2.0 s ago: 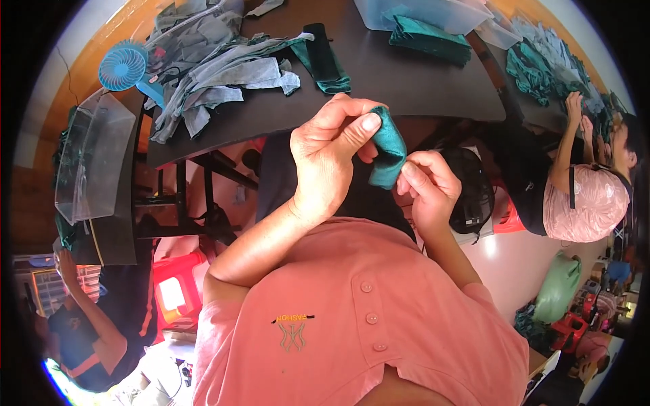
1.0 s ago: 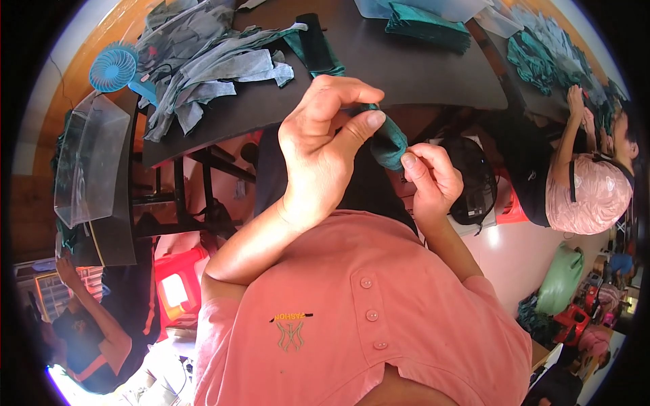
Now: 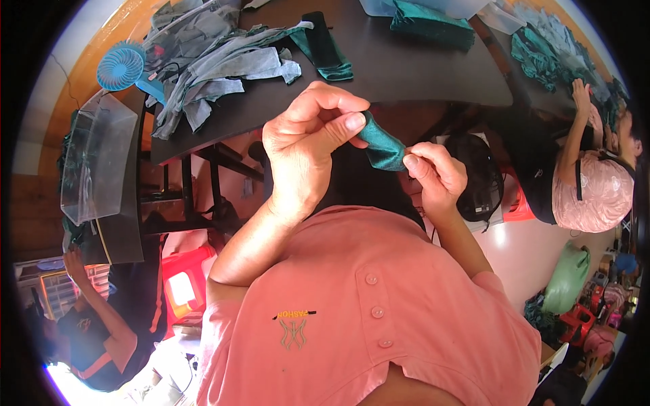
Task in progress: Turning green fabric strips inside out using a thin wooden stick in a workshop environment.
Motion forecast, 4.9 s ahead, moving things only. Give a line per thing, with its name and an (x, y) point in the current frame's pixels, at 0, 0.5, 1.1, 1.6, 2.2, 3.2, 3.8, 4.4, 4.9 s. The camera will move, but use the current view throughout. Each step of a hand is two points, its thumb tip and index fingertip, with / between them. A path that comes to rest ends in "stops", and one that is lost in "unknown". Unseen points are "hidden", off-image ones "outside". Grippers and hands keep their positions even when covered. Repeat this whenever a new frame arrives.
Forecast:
green velvet fabric strip: (383, 143) (381, 150) (384, 156) (371, 195) (369, 220) (388, 183) (330, 161) (347, 186) (367, 199)
left hand: (361, 119)/(362, 106) (361, 129)/(362, 115) (364, 130)/(367, 118) (341, 161)/(346, 150) (337, 184)/(343, 173) (368, 144)/(381, 136) (303, 131)/(312, 121) (330, 155)/(339, 155) (351, 170)/(361, 160)
right hand: (408, 157)/(411, 152) (403, 162)/(405, 158) (404, 165)/(406, 163) (388, 195)/(387, 197) (379, 212)/(376, 216) (397, 180)/(394, 186) (353, 170)/(348, 171) (371, 195)/(368, 201) (387, 206)/(383, 210)

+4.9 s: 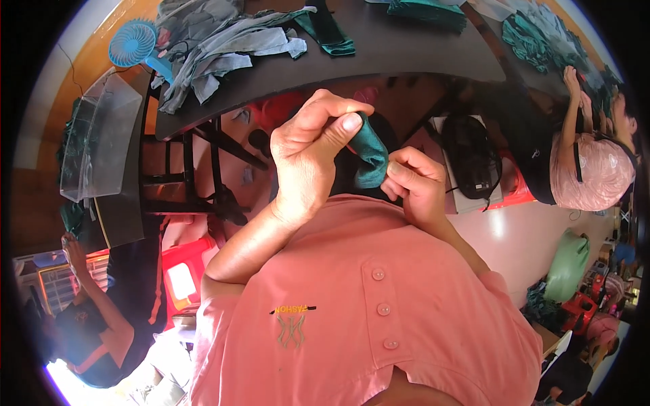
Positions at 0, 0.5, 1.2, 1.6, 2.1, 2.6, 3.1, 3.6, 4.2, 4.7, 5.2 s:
green velvet fabric strip: (373, 154) (378, 143) (370, 139) (370, 150) (368, 147) (369, 148) (370, 141) (373, 145) (370, 146) (374, 149) (370, 154)
left hand: (358, 122)/(368, 112) (370, 117)/(377, 112) (361, 115)/(367, 100) (362, 118)/(369, 108) (353, 126)/(361, 109) (346, 128)/(362, 122) (351, 127)/(370, 112) (351, 125)/(371, 124) (347, 126)/(351, 128) (351, 133)/(350, 139) (346, 137)/(346, 142)

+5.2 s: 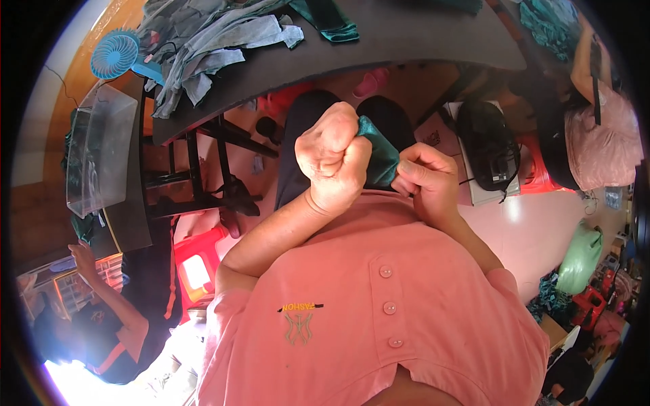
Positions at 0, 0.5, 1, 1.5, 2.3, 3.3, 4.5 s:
green velvet fabric strip: (380, 154) (384, 157) (368, 150) (384, 111) (403, 99) (388, 114) (383, 137)
thin wooden stick: hidden hidden (396, 161) hidden hidden hidden (410, 147)
left hand: (353, 137)/(352, 144) (357, 139)/(363, 146) (343, 126)/(349, 133) (394, 192)/(405, 184) (429, 118)/(414, 105) (366, 93)/(375, 84) (348, 118)/(369, 107)
right hand: (401, 161)/(402, 168) (402, 161)/(404, 167) (411, 168)/(412, 173) (407, 124)/(405, 129) (414, 144)/(411, 142) (414, 142)/(410, 135) (415, 150)/(413, 153)

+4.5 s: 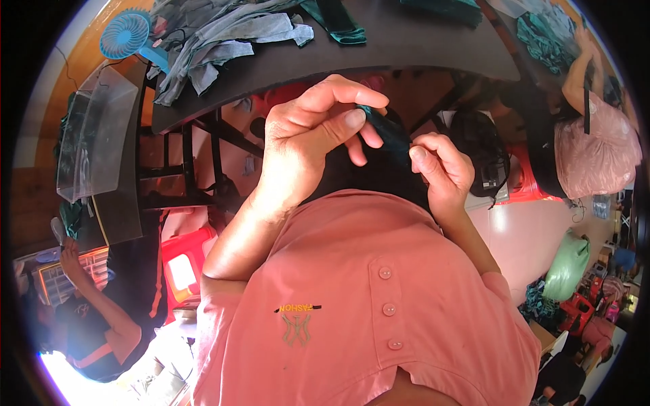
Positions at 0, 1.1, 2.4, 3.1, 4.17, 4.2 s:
green velvet fabric strip: (388, 134) (386, 148) (389, 150) (395, 153) stops
thin wooden stick: (410, 146) (405, 159) (403, 172) hidden hidden hidden
left hand: (359, 113)/(379, 104) (356, 132)/(369, 122) (371, 129)/(378, 131) (379, 143)/(386, 129) (384, 140)/(392, 138) (382, 141)/(391, 137)
right hand: (415, 149)/(412, 153) (410, 157)/(409, 160) (409, 169)/(405, 173) (412, 166)/(411, 166) (411, 171)/(415, 173) (412, 170)/(416, 173)

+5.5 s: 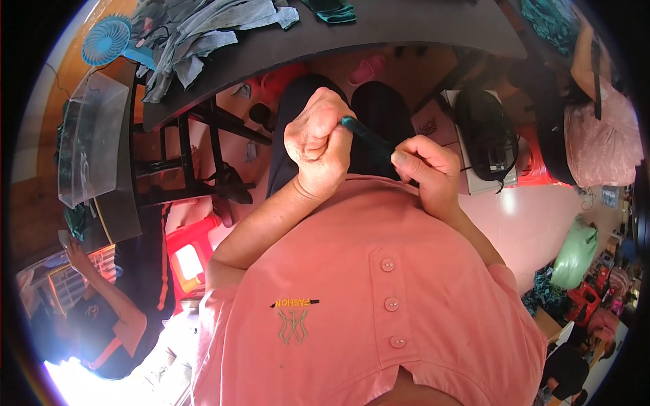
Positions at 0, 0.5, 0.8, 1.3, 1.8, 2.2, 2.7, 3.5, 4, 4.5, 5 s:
green velvet fabric strip: (372, 144) (371, 146) (387, 122) (393, 91) (397, 106) (404, 131) (405, 133) (414, 146) (401, 133) (385, 135) (387, 136)
left hand: (343, 124)/(347, 131) (352, 118)/(351, 128) (338, 111)/(340, 97) (395, 101)/(392, 89) (364, 118)/(368, 62) (371, 129)/(407, 92) (394, 128)/(418, 107) (407, 129)/(415, 115) (384, 125)/(393, 112) (364, 124)/(390, 114) (373, 125)/(384, 111)
right hand: (395, 156)/(397, 165) (397, 159)/(398, 164) (412, 144)/(411, 147) (407, 139)/(406, 138) (410, 146)/(413, 145) (416, 155)/(421, 155) (420, 156)/(421, 160) (427, 149)/(420, 154) (418, 149)/(413, 147) (406, 156)/(399, 151) (410, 152)/(403, 148)

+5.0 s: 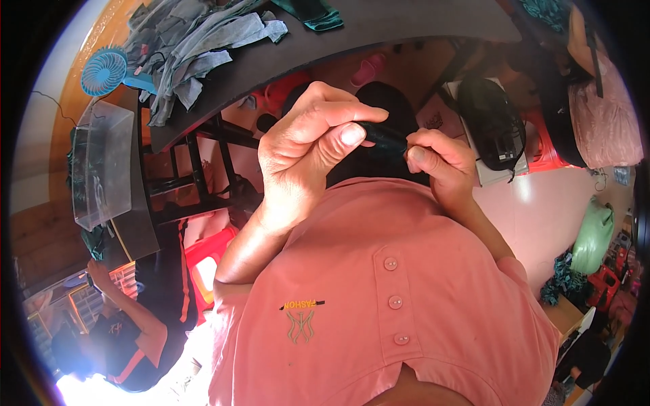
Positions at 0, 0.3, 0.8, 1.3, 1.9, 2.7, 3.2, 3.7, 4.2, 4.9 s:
green velvet fabric strip: (385, 139) (386, 138) (387, 136) (385, 140) (384, 132) (358, 92) (407, 104) (447, 75) (469, 84) (454, 117)
thin wooden stick: hidden (410, 148) hidden hidden hidden (404, 21) outside (502, 43) (534, 31) hidden
left hand: (366, 132)/(376, 117) (369, 129)/(378, 117) (371, 132)/(375, 116) (367, 122)/(365, 117) (352, 113)/(360, 113) (381, 105)/(367, 85) (400, 106)/(395, 95) (436, 90)/(435, 89) (454, 106)/(457, 101) (439, 99)/(428, 123)
right hand: (411, 152)/(405, 148) (413, 154)/(408, 150) (410, 155)/(406, 150) (409, 153)/(402, 152) (413, 140)/(408, 143) (386, 79)/(395, 72) (415, 50)/(419, 43) (459, 10)/(459, 7) (485, 2)/outside (498, 69)/(492, 38)

